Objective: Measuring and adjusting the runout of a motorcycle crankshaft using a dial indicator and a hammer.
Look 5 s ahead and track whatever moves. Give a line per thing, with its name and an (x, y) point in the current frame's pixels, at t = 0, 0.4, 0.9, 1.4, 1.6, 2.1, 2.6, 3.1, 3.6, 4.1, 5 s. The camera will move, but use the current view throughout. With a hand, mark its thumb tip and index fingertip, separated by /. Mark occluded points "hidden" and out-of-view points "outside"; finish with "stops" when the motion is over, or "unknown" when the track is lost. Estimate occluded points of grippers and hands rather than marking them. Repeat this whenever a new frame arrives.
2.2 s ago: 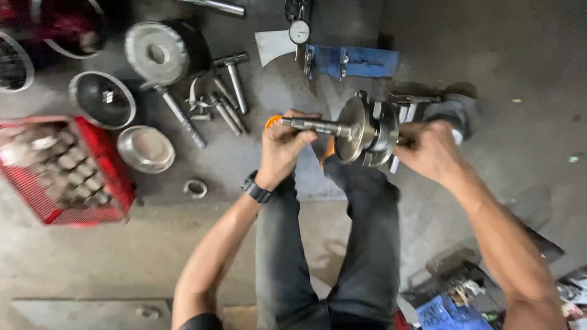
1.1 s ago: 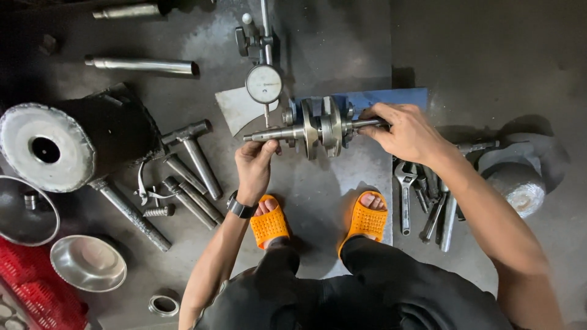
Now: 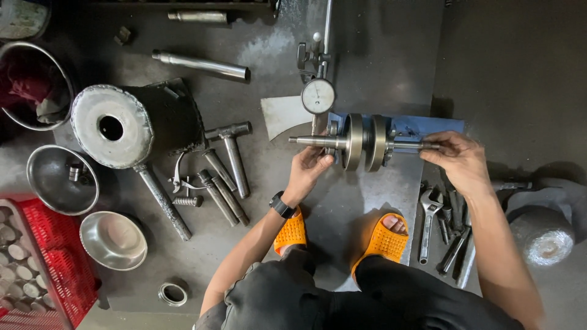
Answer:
steel motorcycle crankshaft: (364, 143) (363, 142) (364, 142) (363, 143) (364, 144) (363, 160) (254, 273) (233, 292) (196, 275) (189, 283) (154, 322)
short ribbed metal wedge: (187, 201) (187, 201) (187, 201) (187, 201) (187, 201) (187, 201) (187, 201) (187, 201) (187, 201) (176, 207) (154, 312)
left hand: (331, 159)/(329, 136) (332, 158)/(328, 134) (331, 159)/(328, 136) (331, 159)/(328, 136) (331, 159)/(328, 136) (318, 167)/(309, 181) (207, 307)/(204, 295) (222, 315)/(227, 306) (189, 301)/(189, 295) (187, 313)/(194, 306) (147, 327)/(135, 326)
right hand: (420, 157)/(425, 140) (425, 145)/(419, 148) (418, 157)/(424, 140) (423, 152)/(420, 145) (419, 155)/(421, 141) (428, 169)/(430, 155) (284, 266)/(282, 260) (236, 275)/(237, 270) (199, 256)/(196, 250) (172, 235)/(162, 228) (207, 166)/(215, 156)

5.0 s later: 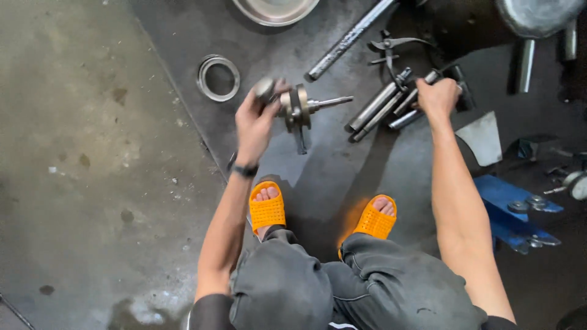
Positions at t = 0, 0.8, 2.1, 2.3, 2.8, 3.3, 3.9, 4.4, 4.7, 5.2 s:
steel motorcycle crankshaft: (296, 108) (292, 121) (295, 114) (296, 122) (296, 112) (304, 115) outside outside outside outside
short ribbed metal wedge: (266, 91) (301, 108) (300, 113) (293, 109) (353, 76) (365, 65) stops
steel drift rod: (416, 92) (329, 103) (421, 90) stops
left hand: (280, 100)/(276, 82) (305, 116)/(302, 100) (317, 134)/(278, 88) (314, 139)/(284, 96) (319, 132)/(281, 92) (271, 119)/(277, 112) outside outside outside (566, 213)/(558, 212)
right hand: (420, 82)/(432, 88) (327, 122)/(329, 129) (327, 106)/(351, 75) (281, 111)/(297, 103) (331, 65)/(350, 73) (345, 116)/(348, 109) outside outside outside outside

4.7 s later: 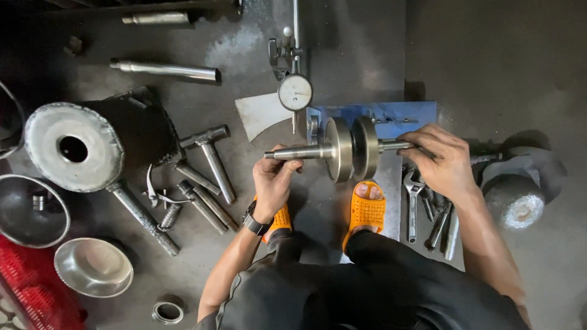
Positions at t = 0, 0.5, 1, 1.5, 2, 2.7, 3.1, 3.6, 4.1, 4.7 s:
steel motorcycle crankshaft: (350, 148) (343, 137) stops
left hand: (300, 160)/(303, 159) (298, 147)/(299, 148) (300, 143)/(300, 143) (301, 148)/(299, 141) (276, 72)/(270, 36) (289, 66)/(267, 37) (277, 76)/(264, 36) (281, 75)/(263, 35) (280, 74)/(264, 35) (277, 79)/(257, 54)
right hand: (398, 144)/(401, 142) (388, 131)/(388, 127) (383, 132)/(385, 123) (403, 116)/(396, 144) (401, 123)/(394, 138) (400, 124)/(399, 138) (399, 127)/(397, 135) (398, 135)/(397, 129) (409, 126)/(412, 133) (399, 135)/(397, 127)

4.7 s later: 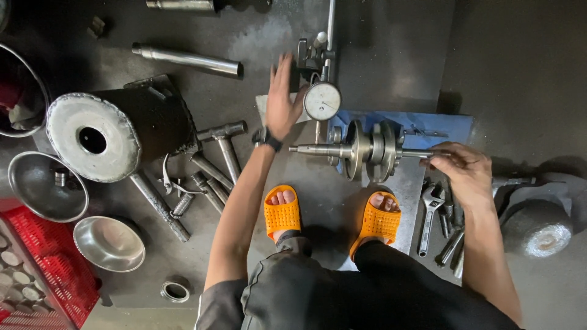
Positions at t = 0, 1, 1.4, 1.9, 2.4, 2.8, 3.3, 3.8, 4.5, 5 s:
steel motorcycle crankshaft: (370, 151) (400, 205) (488, 269) (574, 266) outside outside outside (380, 181) (373, 159) (372, 156)
left hand: (307, 83)/(290, 55) (353, 211)/(346, 196) (481, 211)/(498, 217) outside (547, 228)/(533, 194) (495, 232)/(498, 204) (559, 257)/(562, 245) (326, 192)/(325, 190) (327, 161)/(326, 163) (340, 173)/(333, 157)
right hand: (432, 160)/(431, 151) (450, 216)/(454, 214) (524, 277)/(500, 221) outside/(506, 215) outside outside outside (439, 188)/(437, 172) (423, 165)/(424, 156) (433, 159)/(432, 172)

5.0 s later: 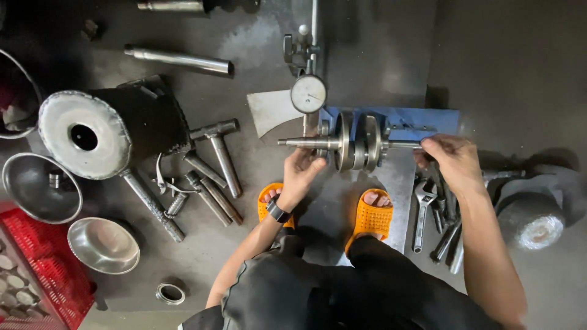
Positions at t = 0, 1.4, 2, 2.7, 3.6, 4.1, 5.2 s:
steel motorcycle crankshaft: (358, 141) (381, 210) (205, 256) (7, 181) (49, 147) stops
steel drift rod: (205, 171) (205, 171) (205, 171) (205, 171) (205, 171) (194, 177) outside
large metal hammer: (150, 203) (150, 203) (150, 203) (150, 203) (150, 203) (150, 203) (185, 222)
left hand: (328, 158)/(321, 143) (325, 256)/(319, 222) outside/(104, 322) outside (62, 218)/(8, 218) (149, 238)/(137, 223) outside
right hand: (416, 141)/(415, 154) (401, 228)/(418, 235) (239, 252)/(239, 255) (281, 240)/(278, 227) (226, 261)/(233, 255) (158, 188)/(176, 180) (174, 245)/(190, 240)

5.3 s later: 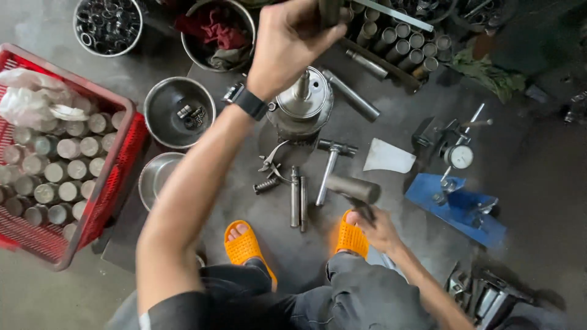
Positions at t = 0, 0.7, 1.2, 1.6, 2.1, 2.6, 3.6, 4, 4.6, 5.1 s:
steel drift rod: (329, 13) (317, 63) (322, 64) (324, 70) (313, 54) (317, 61) (325, 68) (317, 78) (314, 60) (317, 68)
large metal hammer: (360, 201) (443, 111) (369, 55) (395, 82) (431, 119) (429, 138) (375, 90) (356, 72) (423, 154) (367, 51)
left hand: (344, 27)/(332, 31) (330, 80)/(318, 77) (324, 86)/(318, 71) (317, 81)/(314, 63) (316, 71)/(307, 71) (329, 80)/(323, 73) (313, 82)/(312, 63) (311, 81)/(309, 60) (328, 79)/(313, 80) (323, 84)/(313, 74)
right hand: (350, 214)/(352, 220) (442, 119)/(412, 132) (363, 59)/(366, 95) (364, 76)/(366, 105) (427, 140)/(415, 166) (435, 148)/(409, 161) (363, 84)/(358, 118) (370, 84)/(377, 127) (432, 154)/(404, 171) (364, 55)/(370, 88)

